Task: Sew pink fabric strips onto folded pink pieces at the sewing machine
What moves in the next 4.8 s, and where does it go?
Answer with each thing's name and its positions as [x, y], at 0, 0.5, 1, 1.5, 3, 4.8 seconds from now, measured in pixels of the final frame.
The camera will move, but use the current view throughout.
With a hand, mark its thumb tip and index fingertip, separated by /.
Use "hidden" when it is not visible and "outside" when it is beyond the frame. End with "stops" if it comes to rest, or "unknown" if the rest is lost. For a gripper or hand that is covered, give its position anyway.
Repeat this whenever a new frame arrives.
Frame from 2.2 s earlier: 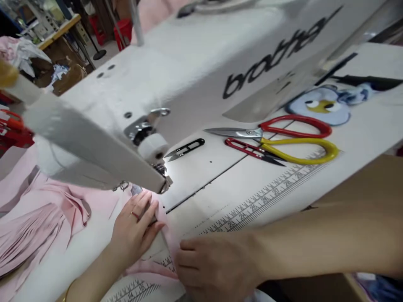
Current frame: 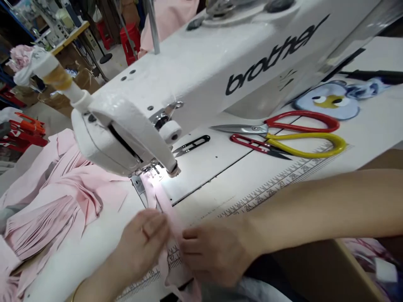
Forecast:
folded pink fabric band: [173, 235] [173, 229] [174, 225] [168, 220] [152, 194] hidden
left hand: [171, 234]/[174, 230] [164, 206]/[166, 191] [165, 212]/[169, 202] [167, 213]/[166, 194] [153, 204]/[152, 189] outside
right hand: [190, 272]/[199, 266] [187, 267]/[198, 265] [186, 265]/[200, 265] [183, 254]/[184, 253] [166, 183]/[166, 187] outside/[371, 224]

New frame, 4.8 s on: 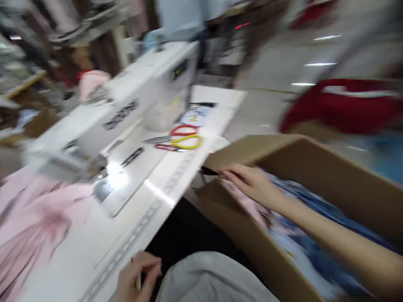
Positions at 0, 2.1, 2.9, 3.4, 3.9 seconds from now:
pink fabric strip: hidden [110, 220] [99, 214] [105, 203] [110, 204]
left hand: [156, 260]/[159, 260] [99, 240]/[96, 227] [79, 239]/[78, 242] [110, 190]/[110, 196] [110, 193]/[109, 197]
right hand: [222, 174]/[217, 177] [142, 236]/[131, 216] [125, 213]/[114, 207] [124, 201]/[112, 206] [125, 199]/[120, 204]

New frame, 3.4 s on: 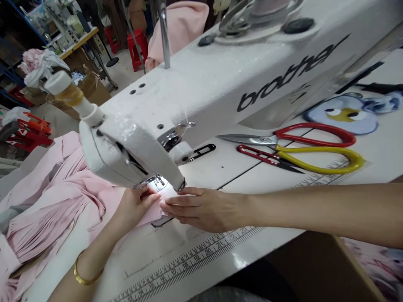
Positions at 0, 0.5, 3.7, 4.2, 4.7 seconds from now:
pink fabric strip: [153, 210] [156, 210] [147, 212] [193, 296] outside
left hand: [160, 193]/[158, 199] [158, 195]/[155, 199] [173, 209]/[169, 186] unknown

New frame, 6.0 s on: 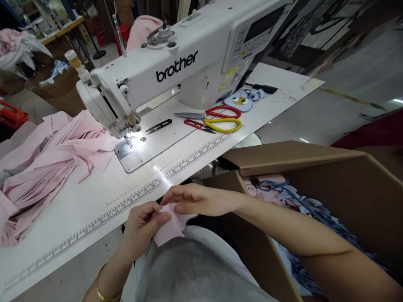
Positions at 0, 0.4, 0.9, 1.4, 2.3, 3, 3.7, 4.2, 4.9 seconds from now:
pink fabric strip: [171, 223] [169, 221] [173, 225] [176, 228] [165, 225] [173, 218] [173, 213] [175, 235] [173, 214]
left hand: [167, 212]/[163, 224] [173, 214]/[172, 220] [175, 215]/[175, 223] [183, 221]/[181, 224] [171, 208]/[169, 214] [169, 213]/[177, 217] [172, 208]/[174, 219] [183, 218]/[183, 233] [176, 217]/[177, 221]
right hand: [176, 210]/[168, 206] [170, 205]/[173, 208] [168, 213]/[178, 208] [168, 212]/[174, 213] [187, 226]/[178, 230] [175, 213]/[177, 212] [177, 208]/[175, 212] [181, 228]/[163, 209] [177, 216]/[178, 225]

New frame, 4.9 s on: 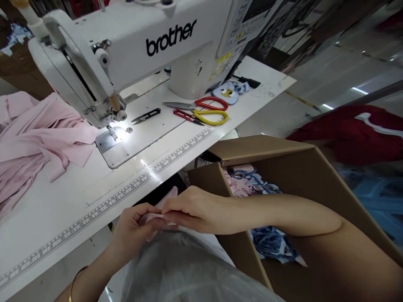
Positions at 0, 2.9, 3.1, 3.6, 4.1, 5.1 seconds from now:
pink fabric strip: [162, 213] [124, 170] [122, 173] [121, 173] [121, 170] [124, 170]
right hand: [168, 216]/[168, 225] [135, 197]/[132, 196] [139, 208]/[137, 212] [143, 206]/[138, 209] [145, 195]/[137, 194] [137, 203]/[150, 194]

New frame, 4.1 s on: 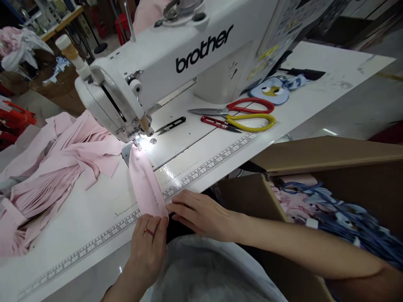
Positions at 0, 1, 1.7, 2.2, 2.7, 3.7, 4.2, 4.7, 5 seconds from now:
pink fabric strip: [147, 185] [149, 183] [152, 186] [147, 176] [143, 165] [118, 206] [156, 200] [95, 204] [89, 205]
left hand: [161, 224]/[169, 219] [135, 158]/[151, 152] [151, 174]/[149, 160] [148, 170]/[146, 158] [135, 162]/[140, 158] [100, 214]/[94, 210] [136, 203]/[130, 206] [74, 226]/[79, 222] [71, 226]/[72, 230]
right hand: [173, 214]/[165, 211] [164, 220]/[177, 211] [168, 215]/[177, 210] [155, 184]/[158, 187] [151, 167]/[148, 171] [144, 192]/[134, 185] [180, 202]/[171, 194] [131, 187]/[129, 186] [119, 195]/[121, 191]

